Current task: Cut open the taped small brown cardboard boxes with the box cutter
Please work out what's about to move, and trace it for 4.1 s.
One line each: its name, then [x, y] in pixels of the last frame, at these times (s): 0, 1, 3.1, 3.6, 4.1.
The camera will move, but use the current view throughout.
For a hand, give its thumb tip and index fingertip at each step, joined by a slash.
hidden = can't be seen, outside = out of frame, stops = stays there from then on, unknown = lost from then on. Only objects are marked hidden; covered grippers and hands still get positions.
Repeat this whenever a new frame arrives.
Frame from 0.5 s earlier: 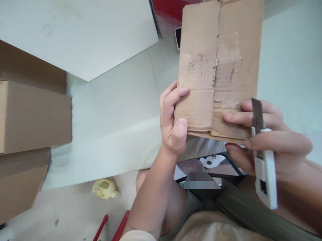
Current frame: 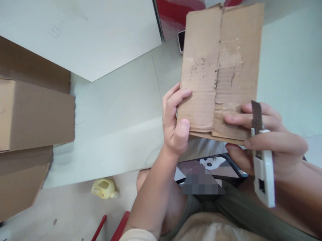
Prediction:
white box cutter: [263, 161] [262, 160] [291, 157] [268, 141] [253, 131]
small brown cardboard box: [220, 74] [221, 74] [218, 77] [178, 71] [192, 63]
left hand: [187, 127]/[191, 95] [185, 125]/[188, 94] [211, 135]/[192, 98] [127, 102]/[139, 96] unknown
right hand: [226, 142]/[237, 153] [223, 139]/[238, 153] [247, 145]/[248, 150] unknown

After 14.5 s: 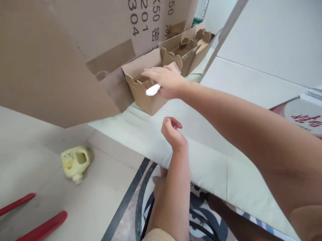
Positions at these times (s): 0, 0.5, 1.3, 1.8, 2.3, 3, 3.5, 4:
white box cutter: [153, 90] [204, 125] outside outside outside outside outside outside
small brown cardboard box: [148, 84] [184, 107] [268, 164] [261, 164] [274, 162] [270, 180] [248, 172] [274, 144]
left hand: [166, 117]/[175, 125] [140, 126]/[147, 126] [257, 131]/[246, 121] [275, 139]/[242, 138] [288, 142]/[252, 150] [285, 153]/[274, 146] [261, 143]/[262, 143] unknown

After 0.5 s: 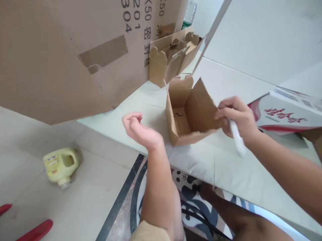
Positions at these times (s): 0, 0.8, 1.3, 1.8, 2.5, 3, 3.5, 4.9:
white box cutter: [194, 117] outside outside outside outside outside [310, 189] outside
small brown cardboard box: [175, 103] [246, 150] [241, 151] [251, 149] [248, 163] [232, 160] [251, 133] [246, 148]
left hand: [134, 118]/[141, 117] [236, 120]/[228, 113] [249, 126]/[225, 128] [258, 128]/[233, 137] [258, 139]/[250, 134] [240, 132]/[241, 132] unknown

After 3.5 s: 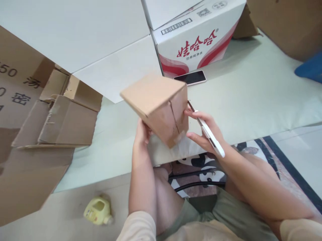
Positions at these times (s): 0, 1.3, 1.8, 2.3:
white box cutter: [209, 133] [227, 158] [223, 119] [215, 118]
small brown cardboard box: [160, 107] [179, 114] [164, 111] [172, 109]
right hand: [186, 134]/[190, 116] [194, 138]/[193, 142] [203, 111]/[203, 109] [195, 117]/[202, 111]

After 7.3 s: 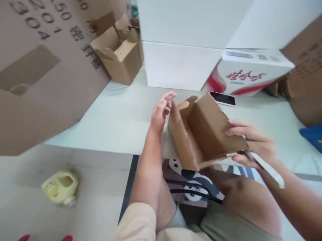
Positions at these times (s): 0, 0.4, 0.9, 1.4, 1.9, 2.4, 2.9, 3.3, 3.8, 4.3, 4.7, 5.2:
white box cutter: [264, 167] [260, 161] [262, 143] [273, 145] [296, 142] [268, 150] [272, 156] [270, 154] [285, 159] [252, 149] [248, 154] [272, 157]
small brown cardboard box: [204, 133] [192, 136] [177, 132] [191, 117] [192, 125] [194, 122] [192, 122] [193, 122] [189, 120] [191, 118] [189, 116] [197, 118]
left hand: [165, 98]/[172, 95] [193, 101]/[187, 103] [180, 105]/[185, 103] [187, 109]/[185, 116] [208, 120]/[204, 114] [210, 119]/[206, 113] [207, 117]/[201, 113] [207, 116]/[202, 113] [198, 113]/[193, 111] [212, 145]/[205, 111] [210, 136]/[206, 118] [219, 144]/[224, 117]
right hand: [224, 154]/[231, 149] [234, 144]/[243, 150] [244, 130]/[237, 133] [245, 140]/[231, 129] [293, 130]/[245, 134] [232, 133]/[233, 135] [235, 138]/[237, 142] [233, 136]/[236, 142] [241, 140]/[243, 149] [235, 136]/[226, 131] [232, 140]/[221, 134] [239, 134]/[238, 137]

